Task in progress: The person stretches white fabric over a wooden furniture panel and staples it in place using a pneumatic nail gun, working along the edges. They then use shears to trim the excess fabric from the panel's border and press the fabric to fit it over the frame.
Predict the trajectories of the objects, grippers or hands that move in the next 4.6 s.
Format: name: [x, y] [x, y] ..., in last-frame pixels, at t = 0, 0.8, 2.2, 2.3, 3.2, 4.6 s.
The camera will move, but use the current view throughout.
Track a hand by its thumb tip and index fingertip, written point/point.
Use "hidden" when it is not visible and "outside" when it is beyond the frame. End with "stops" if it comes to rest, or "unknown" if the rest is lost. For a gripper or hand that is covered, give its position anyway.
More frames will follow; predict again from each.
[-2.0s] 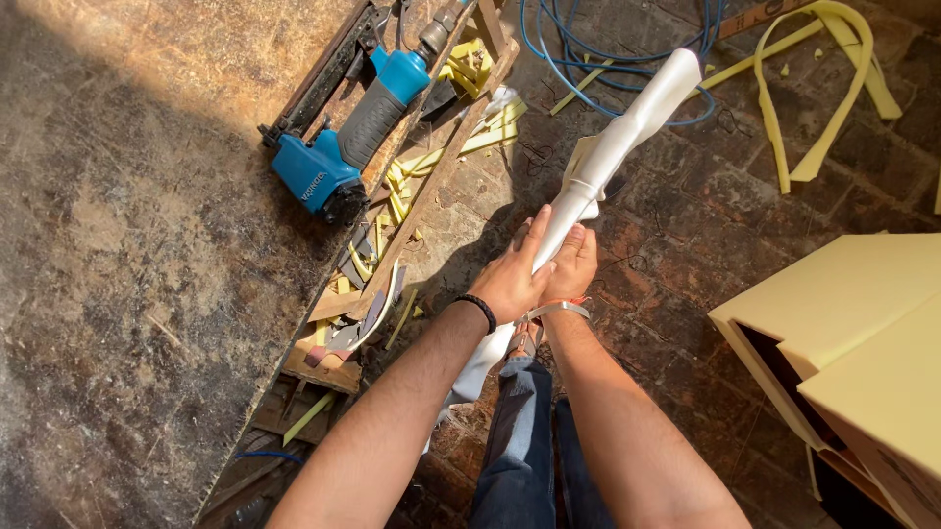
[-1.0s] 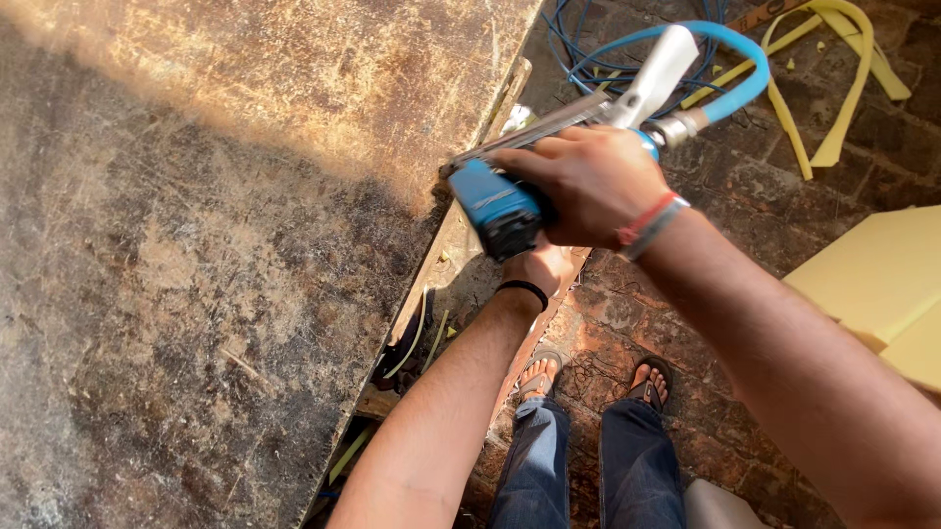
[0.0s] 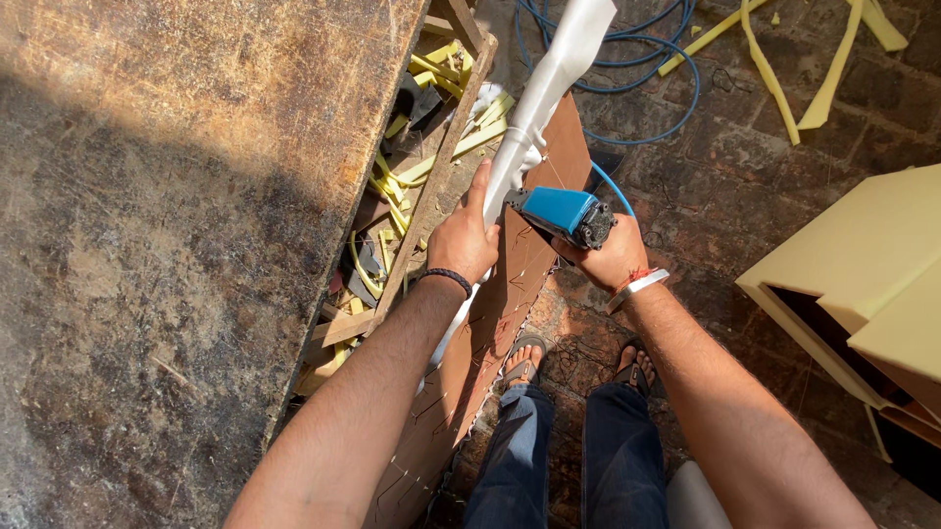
blue pneumatic staple gun: [563, 217] [528, 273] [313, 195] [313, 195] [313, 195] [426, 254]
wooden panel with white fabric: [488, 264] [482, 285] [531, 241] [522, 262] [521, 293] [503, 303]
left hand: [494, 232]/[479, 159] [472, 275]/[457, 208] [518, 325]/[500, 275] [516, 327]/[502, 267] [508, 341]/[493, 291] [491, 316]/[485, 286]
right hand: [557, 243]/[562, 225] [529, 290]/[544, 283] [375, 229]/[339, 175] [495, 237]/[542, 198] [531, 302]/[516, 299] [444, 283]/[403, 238]

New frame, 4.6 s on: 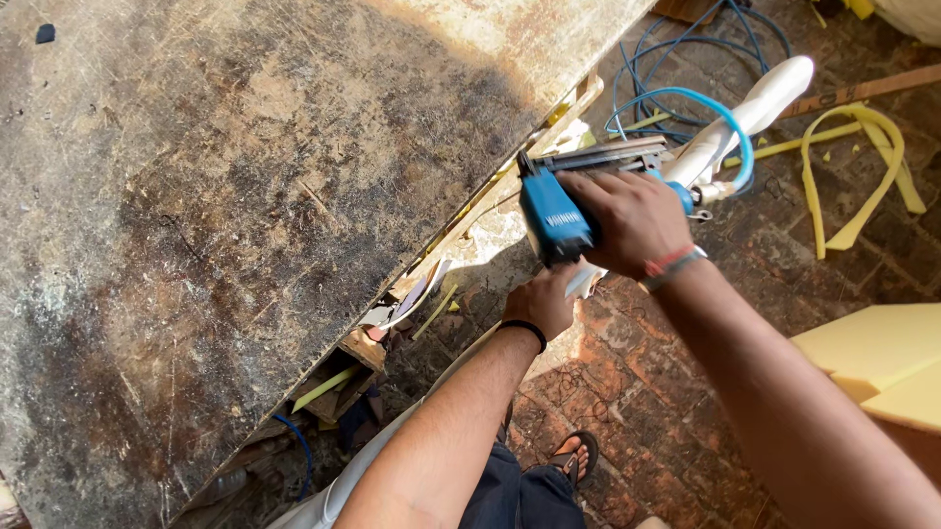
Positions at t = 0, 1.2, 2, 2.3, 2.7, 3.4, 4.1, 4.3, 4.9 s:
blue pneumatic staple gun: [581, 198] [612, 294] [569, 319] [549, 338] [576, 373] outside outside outside outside
wooden panel with white fabric: [581, 287] [553, 288] [523, 316] [506, 331] [505, 340] [488, 375] [471, 468] [470, 505] outside
left hand: [567, 295]/[568, 269] [540, 282]/[543, 227] [494, 344]/[515, 264] [481, 343]/[508, 272] [489, 345]/[503, 282] [475, 363]/[468, 315] [427, 496]/[419, 446] [444, 526]/[438, 473] [437, 522]/[459, 485]
right hand: [576, 232]/[566, 179] [599, 314]/[608, 297] [563, 341]/[572, 328] [547, 362]/[556, 349] [562, 395]/[575, 385] outside outside outside [496, 523]/[480, 514]

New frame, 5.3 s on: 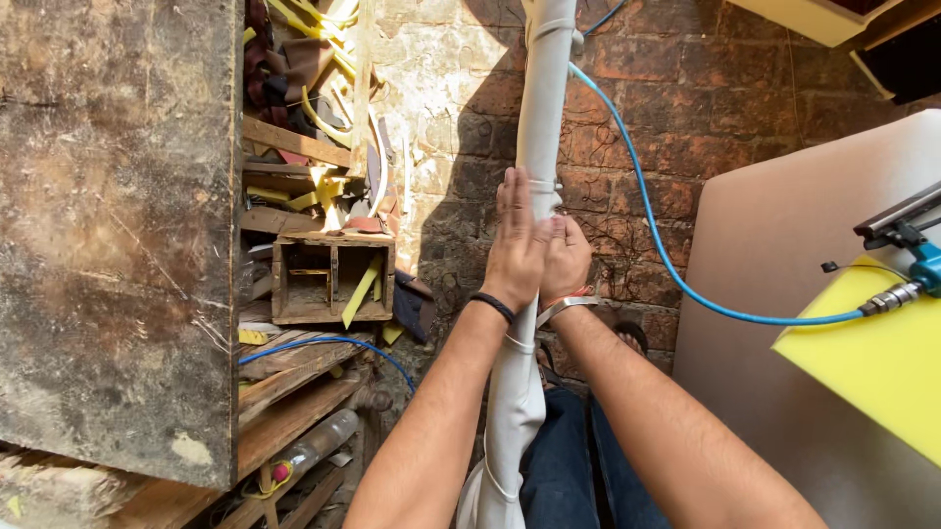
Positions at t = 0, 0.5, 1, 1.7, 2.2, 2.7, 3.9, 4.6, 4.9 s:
blue pneumatic staple gun: [915, 244] [915, 244] outside [667, 220] [539, 213] [516, 247] [627, 335] [871, 497] [833, 425]
wooden panel with white fabric: [537, 220] [528, 229] [516, 254] [511, 264] [487, 262] [481, 279] [481, 319] [512, 266] [521, 266]
left hand: [548, 217]/[519, 167] [536, 266]/[506, 214] [498, 268]/[464, 204] [492, 263]/[460, 200] [471, 265]/[440, 199] [465, 270]/[429, 200] [466, 340]/[430, 271] [466, 345]/[430, 296] [483, 359]/[447, 314]
right hand: [558, 216]/[543, 222] [544, 209]/[529, 218] outside [688, 252]/[694, 229] [542, 244]/[544, 220] [527, 283]/[526, 263] [610, 356]/[609, 341] [921, 509]/[886, 502] outside/[921, 415]

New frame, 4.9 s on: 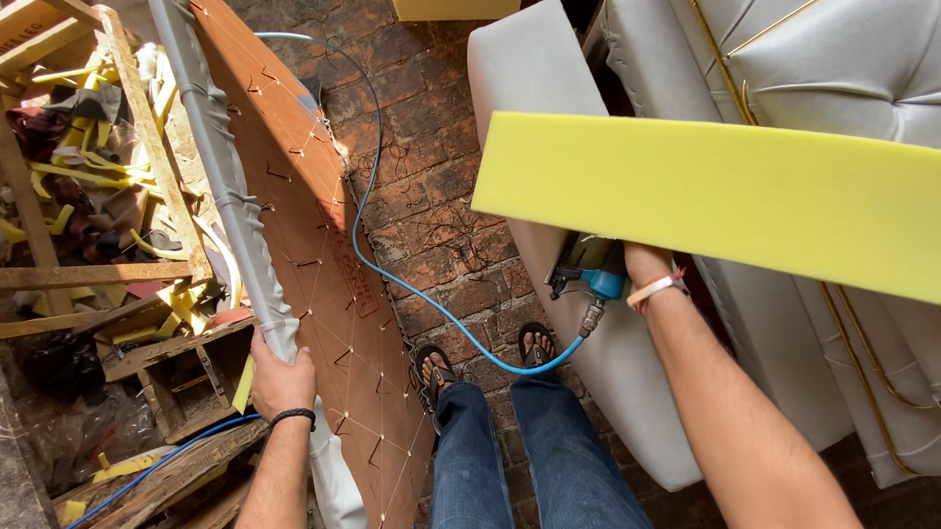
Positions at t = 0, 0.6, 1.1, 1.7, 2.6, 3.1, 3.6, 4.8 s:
blue pneumatic staple gun: [593, 264] [613, 240] [613, 240] [613, 240] [613, 240] [628, 204] [474, 251] [325, 339]
wooden panel with white fabric: [301, 264] [311, 255] [316, 300] [325, 324] [294, 320] [304, 312] [295, 324] [265, 346]
long yellow foam sheet: [720, 194] outside hidden hidden hidden hidden hidden hidden
left hand: [306, 351]/[254, 329] [313, 347]/[261, 327] [314, 317]/[278, 311] [303, 340]/[308, 315] [318, 360]/[267, 324] [307, 358]/[250, 320] [297, 350]/[241, 312] [283, 393]/[216, 361]
right hand: [623, 210]/[615, 222] outside [372, 322]/[371, 330] [337, 314]/[332, 327] [344, 313]/[348, 327] [621, 210]/[664, 206] [451, 264]/[460, 253] [316, 362]/[314, 344]

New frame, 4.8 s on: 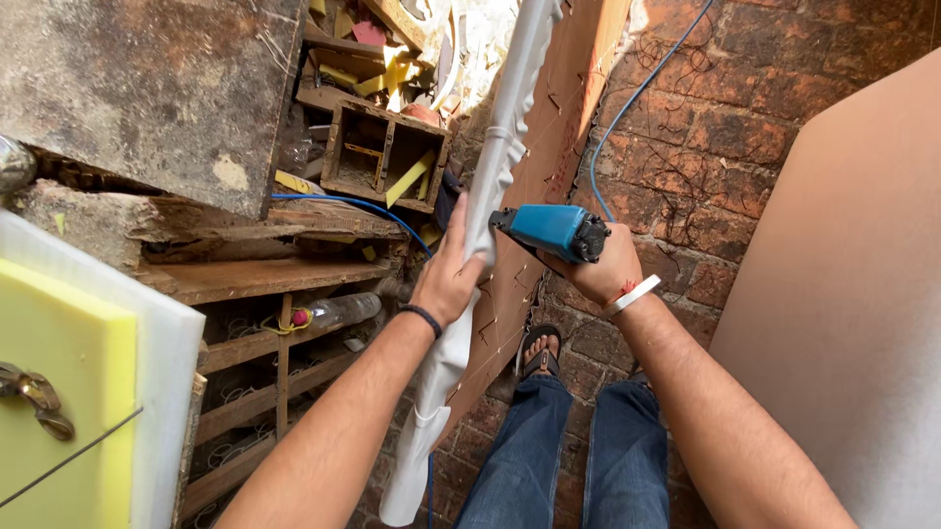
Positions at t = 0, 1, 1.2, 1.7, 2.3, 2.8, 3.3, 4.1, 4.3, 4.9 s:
blue pneumatic staple gun: [551, 232] [535, 280] [537, 283] outside outside outside outside outside outside outside
wooden panel with white fabric: [507, 198] [500, 231] [509, 230] [509, 231] [541, 218] [539, 259] [540, 288] [523, 248] stops
left hand: [485, 256]/[460, 179] [475, 321]/[448, 234] [476, 320]/[453, 232] [469, 309]/[439, 251] [497, 314]/[466, 259] [533, 328]/[498, 271] [498, 305]/[520, 283] [506, 346]/[480, 290] [494, 344]/[465, 286] [484, 344]/[450, 287]
right hand: [542, 253]/[549, 232] [528, 304]/[533, 287] [533, 307]/[541, 284] outside outside [665, 327]/[660, 323] [558, 312]/[543, 324] [523, 299]/[524, 315] [689, 323]/[693, 317] outside

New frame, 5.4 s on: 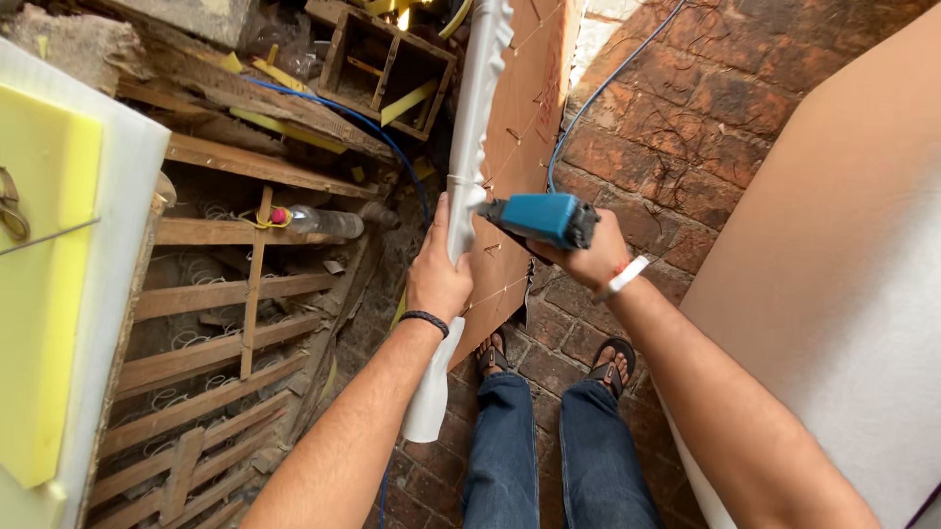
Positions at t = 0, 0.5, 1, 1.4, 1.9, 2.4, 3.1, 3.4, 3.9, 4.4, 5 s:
blue pneumatic staple gun: [540, 220] [527, 235] [521, 279] [522, 294] [631, 299] outside [907, 348] [907, 348] [907, 348] [907, 348] outside
wooden panel with white fabric: [497, 169] [490, 177] [489, 192] [486, 211] [494, 226] [528, 210] [522, 250] [517, 269] [509, 272] [505, 256] [502, 237]
left hand: [465, 258]/[438, 191] [466, 262]/[436, 193] [460, 313]/[427, 255] [469, 321]/[428, 246] [476, 328]/[437, 252] [507, 335]/[467, 259] [547, 328]/[495, 254] [528, 309]/[496, 253] [484, 326]/[479, 282] [508, 359]/[470, 313] [478, 347]/[437, 297]
right hand: [533, 244]/[539, 219] [521, 263]/[525, 241] [520, 300]/[520, 277] [523, 320]/[527, 295] [603, 314]/[623, 293] outside [538, 336]/[529, 358] [541, 327]/[524, 337] [530, 329]/[520, 341] [518, 320]/[526, 321] outside

